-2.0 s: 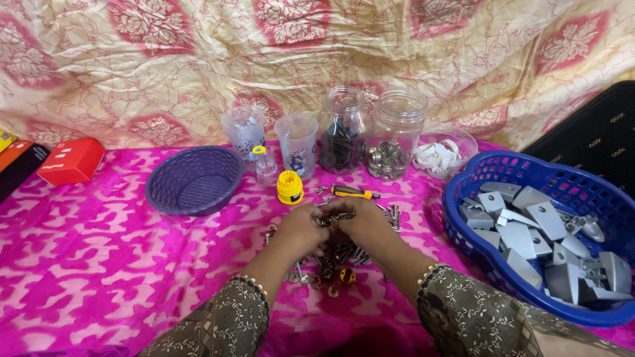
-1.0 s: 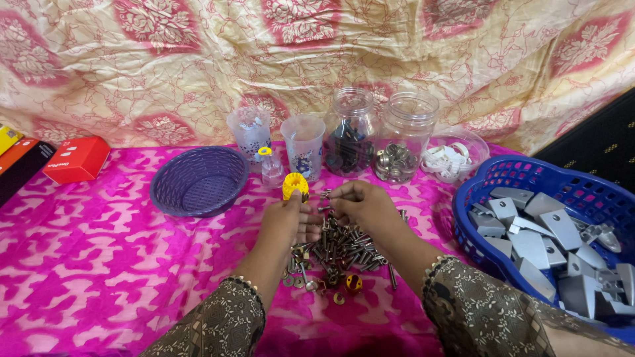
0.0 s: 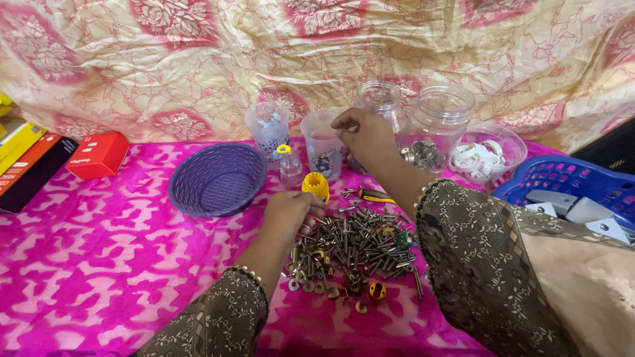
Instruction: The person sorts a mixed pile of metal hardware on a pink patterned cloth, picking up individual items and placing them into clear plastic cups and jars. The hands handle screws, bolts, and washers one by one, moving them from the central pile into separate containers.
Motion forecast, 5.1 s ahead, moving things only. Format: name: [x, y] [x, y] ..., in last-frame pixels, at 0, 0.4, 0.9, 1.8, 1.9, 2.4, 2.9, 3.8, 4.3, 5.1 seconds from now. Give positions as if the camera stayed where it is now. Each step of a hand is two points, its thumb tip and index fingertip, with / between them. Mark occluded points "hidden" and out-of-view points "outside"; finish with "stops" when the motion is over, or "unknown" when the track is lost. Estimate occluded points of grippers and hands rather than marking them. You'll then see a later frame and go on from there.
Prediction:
round yellow and red fitting: [377, 291] [377, 291] [377, 291] hidden hidden hidden hidden [341, 152] [333, 127] hidden
left hand: [312, 199]/[321, 204] [311, 221]/[314, 221] [349, 252]/[350, 244] [347, 233]/[341, 225] [339, 227]/[336, 217] [339, 220]/[336, 218] [346, 219]/[335, 217] [321, 202]/[326, 206] [308, 199]/[315, 201] [288, 240]/[290, 236]
right hand: [339, 134]/[336, 125] [344, 145]/[337, 140] [354, 197]/[348, 192] [379, 223]/[366, 216] [377, 229]/[365, 226] [374, 232]/[364, 231] [361, 225]/[353, 215] [342, 162]/[339, 145] [345, 133]/[343, 113] [338, 235]/[327, 226]

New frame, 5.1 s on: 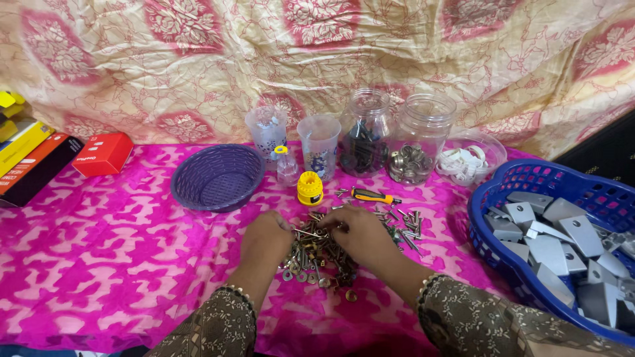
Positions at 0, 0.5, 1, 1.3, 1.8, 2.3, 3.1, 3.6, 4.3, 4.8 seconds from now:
small metal fastener: hidden hidden hidden [303, 223] [317, 213] [327, 215] [334, 126] hidden hidden hidden
left hand: [284, 235]/[285, 232] [288, 241]/[289, 228] [299, 233]/[303, 220] [313, 228]/[312, 225] [315, 216]/[315, 207] [322, 213]/[325, 214] [316, 206]/[323, 211] [315, 210]/[319, 209] [314, 240]/[315, 232] [315, 225]/[311, 225]
right hand: [332, 230]/[321, 222] [345, 243]/[333, 235] [334, 246]/[317, 225] [348, 237]/[335, 224] [347, 231]/[335, 219] [336, 220]/[334, 208] [340, 129]/[334, 122] [345, 157]/[335, 154] [339, 231]/[330, 224] [348, 240]/[336, 235]

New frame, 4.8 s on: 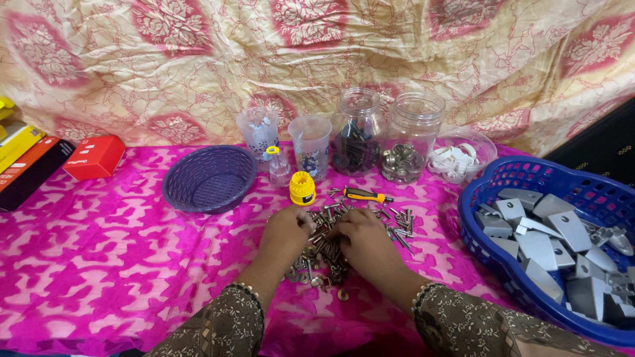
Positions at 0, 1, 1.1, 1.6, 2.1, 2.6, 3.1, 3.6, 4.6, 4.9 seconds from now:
clear plastic cup with blue print: [259, 132] [259, 132] [259, 132] [259, 132] [259, 132] [259, 132] [265, 127] [286, 99] [462, 169] [447, 171]
small brass fastener: hidden [323, 222] [321, 223] [344, 196] [321, 131] hidden hidden hidden hidden hidden
left hand: [311, 228]/[308, 227] [316, 223]/[320, 221] [317, 224]/[321, 222] [320, 220]/[321, 220] [313, 203]/[312, 204] [298, 165]/[296, 164] [260, 142]/[258, 133] [299, 121]/[282, 115] [449, 168]/[440, 159] [373, 187]/[373, 183]
right hand: [344, 242]/[332, 237] [332, 232]/[325, 214] [329, 234]/[322, 218] [326, 197]/[328, 186] [322, 135]/[324, 125] [329, 173]/[324, 164] [332, 219]/[328, 217] [339, 224]/[333, 223] [402, 232]/[398, 211] [419, 236]/[408, 213]

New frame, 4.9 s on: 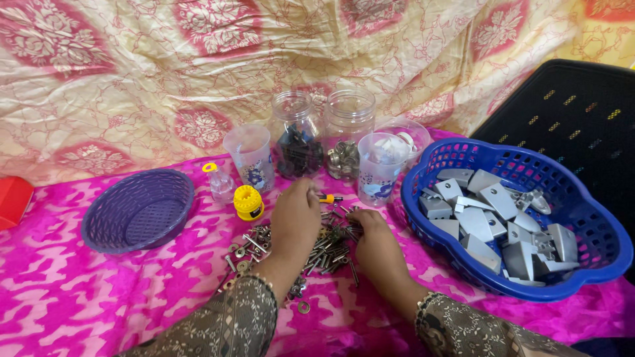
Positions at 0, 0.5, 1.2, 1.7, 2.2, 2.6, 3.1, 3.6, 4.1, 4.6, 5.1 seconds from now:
small metal screw: hidden hidden hidden [337, 227] [332, 196] [374, 142] hidden hidden hidden hidden hidden
left hand: [313, 193]/[313, 189] [318, 243]/[316, 237] [331, 249]/[324, 234] [303, 231]/[300, 222] [298, 240]/[292, 222] [280, 230]/[272, 220] [283, 234]/[279, 226] [310, 261]/[305, 251] [310, 272]/[305, 249] [304, 240]/[304, 230] [301, 243]/[297, 233]
right hand: [366, 234]/[353, 213] [356, 231]/[343, 217] [355, 228]/[344, 218] [342, 233]/[340, 223] [337, 199]/[337, 191] [376, 146]/[372, 140] [367, 155]/[360, 152] [328, 225]/[319, 221] [328, 243]/[318, 234] [321, 238]/[316, 226] [315, 228]/[316, 222]

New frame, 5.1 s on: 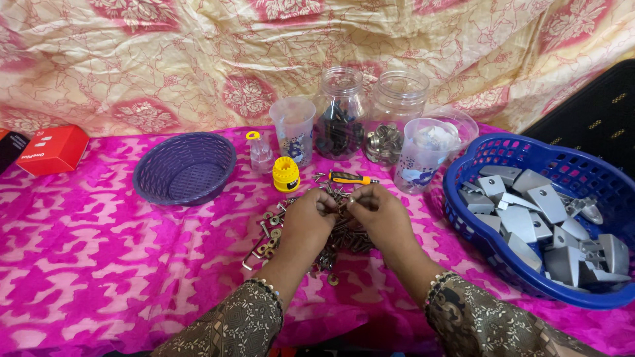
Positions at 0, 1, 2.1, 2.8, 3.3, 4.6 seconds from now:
small metal screw: [349, 200] [434, 128] hidden hidden hidden hidden
small metal screw: hidden hidden hidden [327, 213] [346, 191] hidden
left hand: [334, 216]/[331, 206] [321, 219]/[320, 214] [336, 240]/[338, 227] [321, 207]/[321, 210] [319, 202]/[320, 206] [309, 208]/[309, 210]
right hand: [350, 203]/[351, 198] [436, 129]/[445, 125] [357, 222]/[351, 219] [333, 217]/[330, 209] [350, 189]/[348, 186] [409, 148]/[412, 150]

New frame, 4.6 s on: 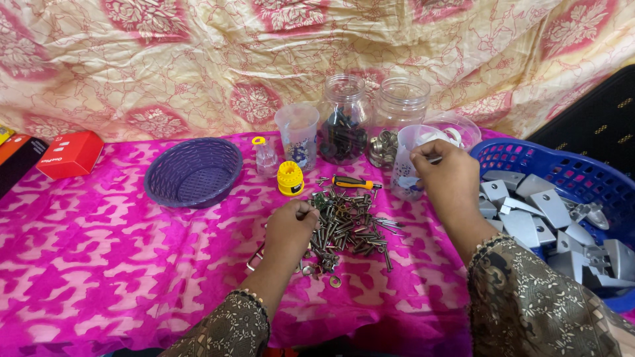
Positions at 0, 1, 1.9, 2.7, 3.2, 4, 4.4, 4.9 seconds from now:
clear plastic cup with blue print: [410, 161] [410, 161] [410, 161] [415, 162] [410, 161] [387, 146] stops
left hand: [315, 213]/[315, 215] [326, 230]/[320, 223] [331, 203]/[335, 207] [339, 194]/[342, 181] [379, 210]/[375, 184] [387, 226]/[387, 200] [372, 217]/[362, 208] [383, 191]/[381, 173]
right hand: [414, 155]/[417, 157] [347, 224]/[346, 215] [347, 207]/[348, 197] [421, 146]/[427, 137] [412, 155]/[418, 155] [389, 151]/[396, 148] [395, 145]/[397, 138] [408, 98]/[404, 93]

